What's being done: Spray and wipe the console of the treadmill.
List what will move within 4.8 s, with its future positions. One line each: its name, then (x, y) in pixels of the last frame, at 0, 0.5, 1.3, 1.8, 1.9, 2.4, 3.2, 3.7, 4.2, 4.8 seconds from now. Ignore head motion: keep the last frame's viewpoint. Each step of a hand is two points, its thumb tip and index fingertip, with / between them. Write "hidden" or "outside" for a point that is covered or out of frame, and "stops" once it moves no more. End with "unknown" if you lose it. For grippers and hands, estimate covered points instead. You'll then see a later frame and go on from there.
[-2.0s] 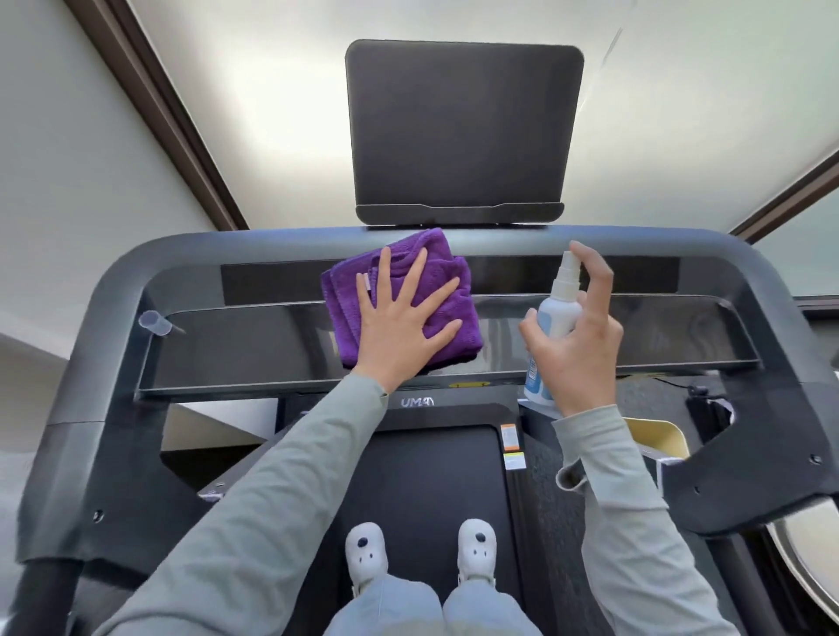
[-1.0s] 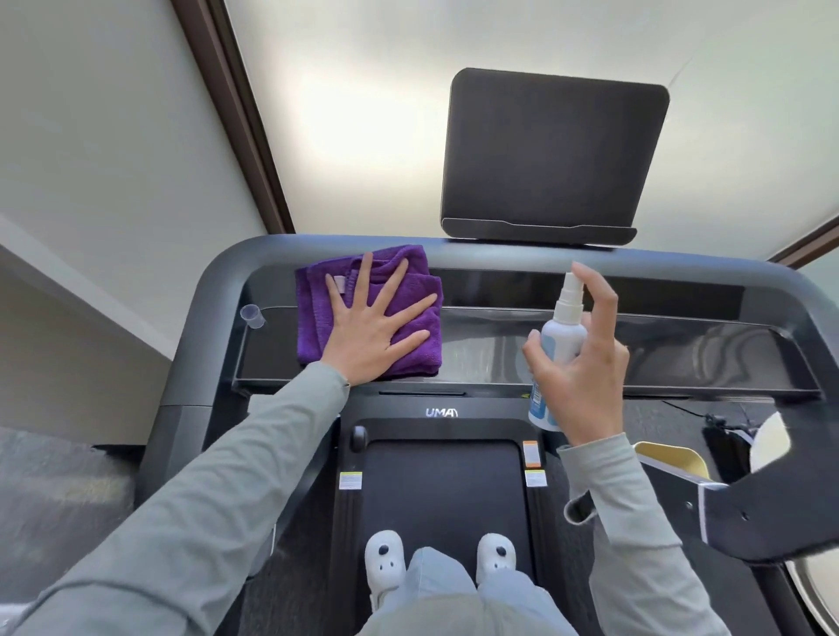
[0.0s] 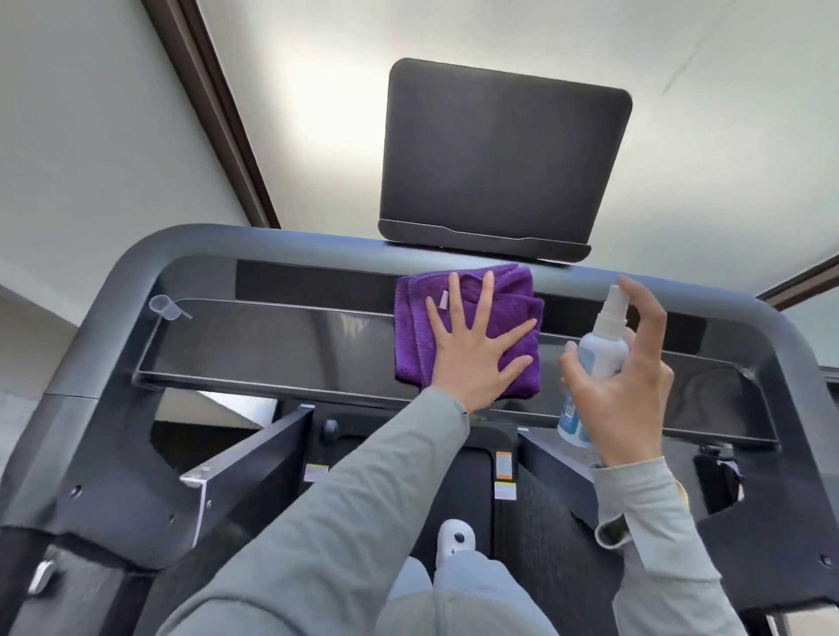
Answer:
purple cloth: (468, 330) (407, 327) (502, 347) (653, 344) (665, 349) (586, 352) (474, 341) (334, 327) (327, 320) (385, 311)
white spray bottle: (595, 365) (633, 368) (745, 400) (837, 455) outside outside (710, 403) (552, 380) (509, 320) (567, 221)
left hand: (528, 354)/(528, 318) (467, 348)/(460, 306) (555, 371)/(546, 327) (721, 388)/(719, 350) (732, 392)/(725, 357) (651, 378)/(635, 341) (522, 359)/(504, 326) (378, 339)/(367, 310) (373, 332)/(366, 304) (440, 321)/(434, 298)
right hand: (567, 343)/(620, 281) (604, 348)/(653, 291) (715, 380)/(776, 328) (801, 428)/outside (809, 424)/outside (823, 441)/outside (682, 386)/(732, 322) (530, 368)/(555, 297) (493, 307)/(529, 228) (556, 214)/(586, 135)

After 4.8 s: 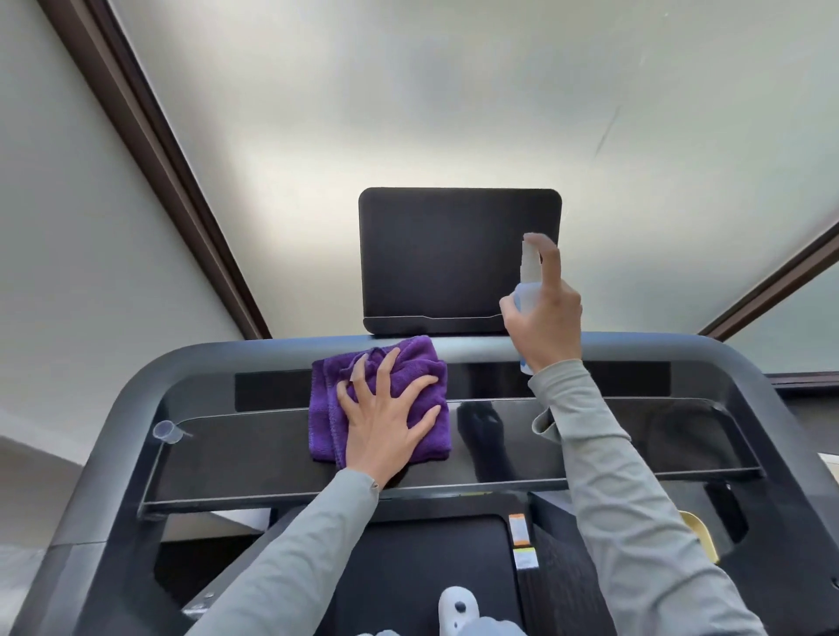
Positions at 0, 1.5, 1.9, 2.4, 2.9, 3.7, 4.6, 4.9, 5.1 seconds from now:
purple cloth: (380, 401) (377, 405) (391, 249) (391, 247) (399, 235) (400, 249) (437, 263) (464, 238) (477, 223)
white spray bottle: (528, 304) (542, 343) (551, 325) (546, 315) (555, 308) (544, 298) (560, 306) (580, 307) (603, 307)
left hand: (433, 404)/(424, 381) (409, 400)/(402, 357) (419, 236)/(397, 204) (424, 239)/(388, 225) (425, 224)/(398, 209) (439, 244)/(402, 228) (460, 269)/(430, 254) (491, 237)/(465, 214) (509, 225)/(486, 194)
right hand: (518, 299)/(529, 238) (523, 335)/(540, 279) (531, 320)/(549, 261) (523, 312)/(537, 255) (534, 306)/(548, 249) (524, 296)/(537, 239) (542, 304)/(554, 246) (560, 304)/(575, 244) (581, 301)/(601, 241)

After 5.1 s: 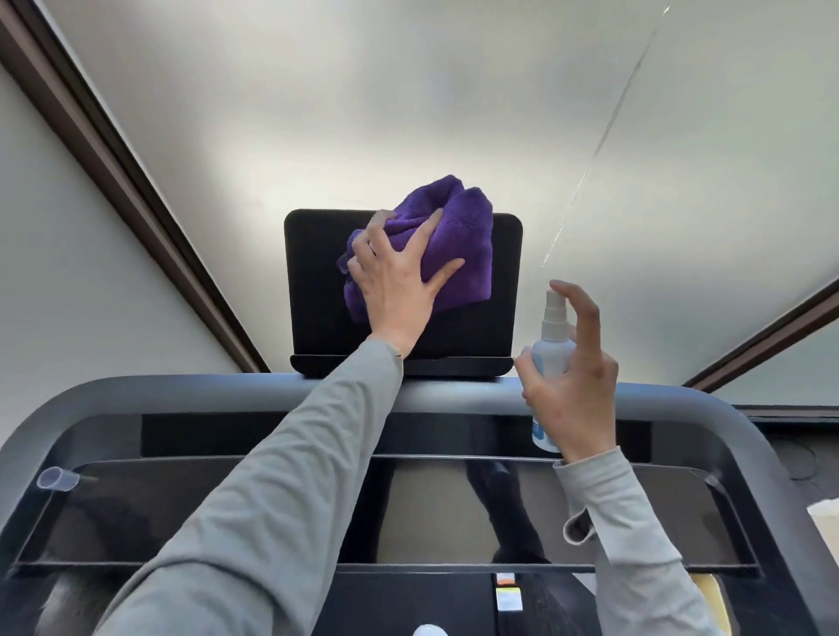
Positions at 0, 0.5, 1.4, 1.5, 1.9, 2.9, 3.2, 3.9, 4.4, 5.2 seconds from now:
purple cloth: (422, 252) (452, 267) (474, 315) (471, 329) (463, 373) (356, 377) (349, 376) (401, 366) (375, 369) (347, 394)
white spray bottle: (552, 366) (576, 362) (580, 375) (589, 379) (590, 383) (519, 379) (520, 383) (533, 392) (563, 398) (538, 412)
left hand: (458, 255)/(434, 219) (487, 259)/(462, 220) (505, 320)/(493, 287) (501, 335)/(486, 307) (512, 370)/(484, 341) (396, 363)/(362, 347) (396, 360)/(358, 342) (452, 364)/(413, 341) (427, 359)/(385, 342) (388, 381)/(351, 358)
right hand: (530, 355)/(550, 286) (554, 349)/(580, 283) (557, 363)/(585, 298) (564, 366)/(592, 302) (561, 370)/(595, 306) (499, 370)/(514, 307) (499, 374)/(515, 310) (508, 378)/(530, 318) (537, 387)/(561, 326) (514, 398)/(532, 340)

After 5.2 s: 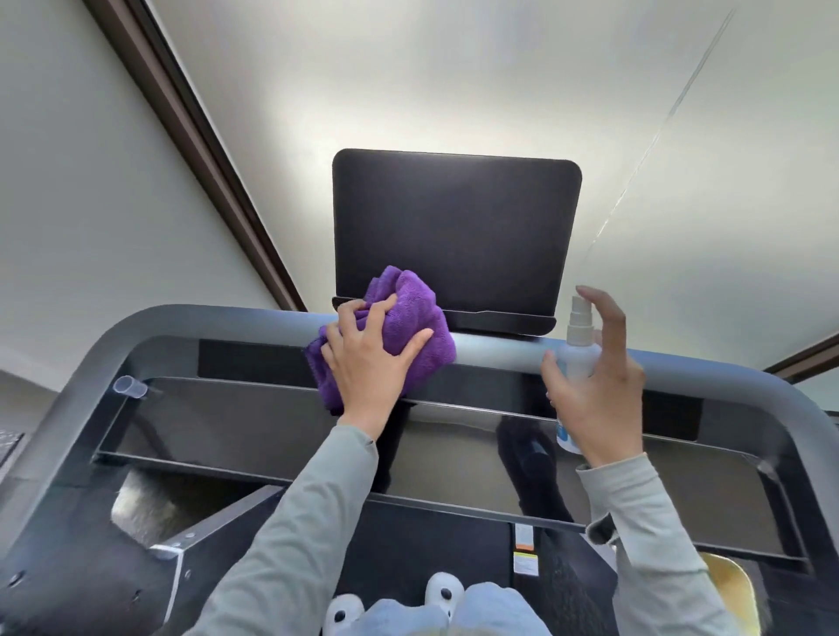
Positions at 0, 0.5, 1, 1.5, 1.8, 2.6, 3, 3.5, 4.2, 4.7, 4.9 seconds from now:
purple cloth: (384, 338) (254, 395) (144, 423) (147, 440) (206, 450) (350, 486) (248, 418) (215, 415) (197, 418) (261, 418) (225, 416)
white spray bottle: (577, 370) (407, 436) (304, 461) (340, 501) (428, 518) (612, 553) (482, 492) (392, 461) (356, 459) (384, 471) (396, 458)
left hand: (425, 329)/(390, 304) (266, 371)/(241, 349) (157, 398)/(134, 375) (155, 414)/(141, 389) (216, 423)/(198, 396) (368, 465)/(341, 425) (273, 401)/(238, 368) (254, 421)/(235, 381) (244, 405)/(222, 360) (308, 420)/(298, 367) (274, 407)/(256, 358)
right hand: (552, 355)/(580, 293) (394, 424)/(387, 355) (287, 446)/(286, 383) (339, 486)/(331, 417) (412, 500)/(423, 436) (588, 529)/(612, 471) (467, 476)/(475, 408) (381, 445)/(380, 381) (341, 440)/(344, 377) (368, 452)/(370, 389) (381, 438)/(386, 376)

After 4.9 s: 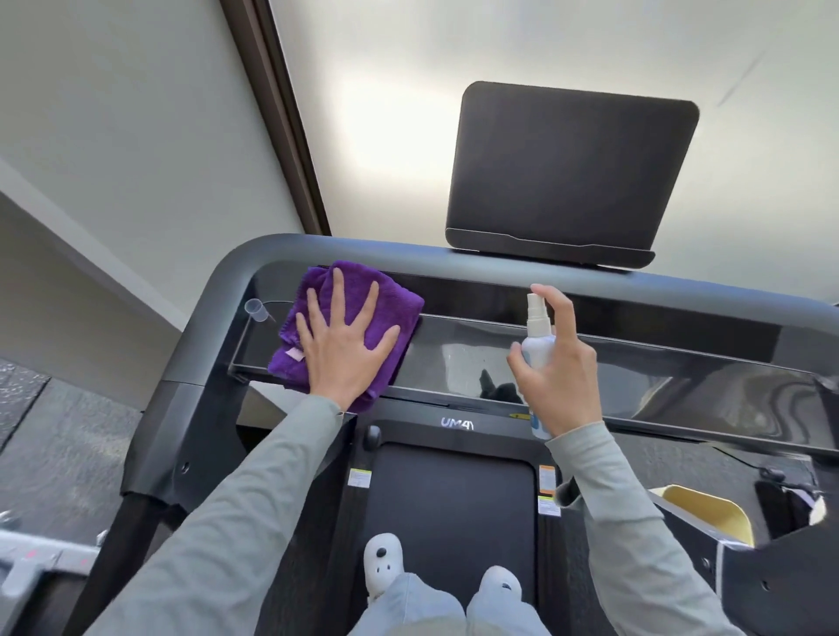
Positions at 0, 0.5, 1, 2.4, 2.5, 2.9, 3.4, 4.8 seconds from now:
purple cloth: (347, 336) (441, 343) (521, 349) (575, 358) (626, 356) (586, 355) (733, 365) (750, 377)
white spray bottle: (539, 361) (624, 372) (681, 398) (800, 415) (821, 423) (837, 415) outside outside
left hand: (393, 329)/(373, 284) (490, 338)/(469, 292) (578, 347)/(560, 304) (627, 356)/(604, 311) (684, 358)/(667, 310) (634, 357)/(611, 311) (805, 388)/(795, 342) (789, 421)/(820, 369)
right hand: (520, 345)/(531, 288) (599, 356)/(622, 295) (651, 378)/(687, 321) (770, 391)/(818, 341) (790, 398)/(838, 349) (809, 395)/outside outside outside

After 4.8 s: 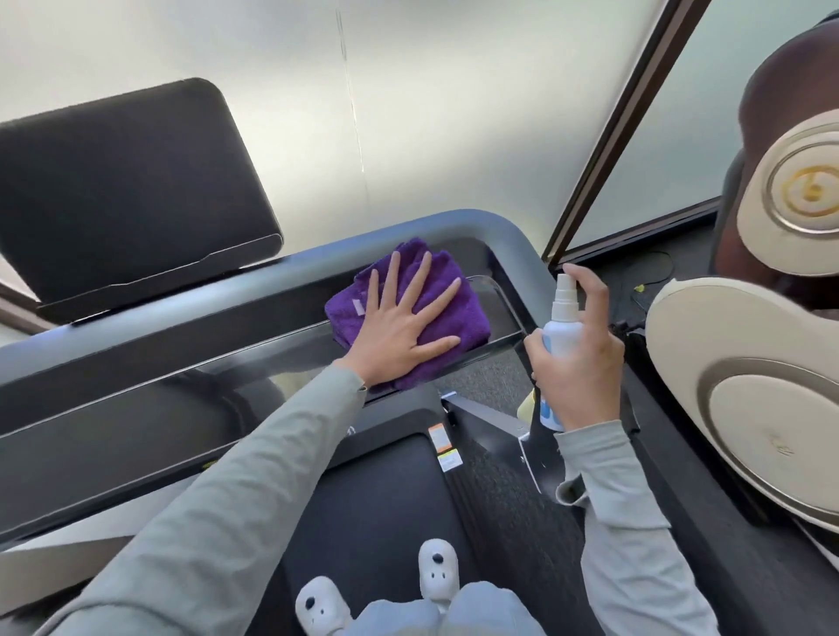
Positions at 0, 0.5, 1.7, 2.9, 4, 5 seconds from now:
purple cloth: (408, 312) (426, 315) (296, 337) outside (287, 338) (448, 293)
white spray bottle: (560, 346) (555, 349) (427, 371) (141, 457) (479, 363) (616, 351)
left hand: (453, 335)/(453, 277) (464, 333)/(474, 297) (334, 340)/(328, 306) outside/(12, 428) (341, 357)/(347, 311) (497, 319)/(492, 268)
right hand: (544, 336)/(567, 271) (533, 337)/(555, 271) (408, 362)/(408, 295) (133, 439)/(104, 373) (461, 349)/(475, 282) (595, 337)/(619, 273)

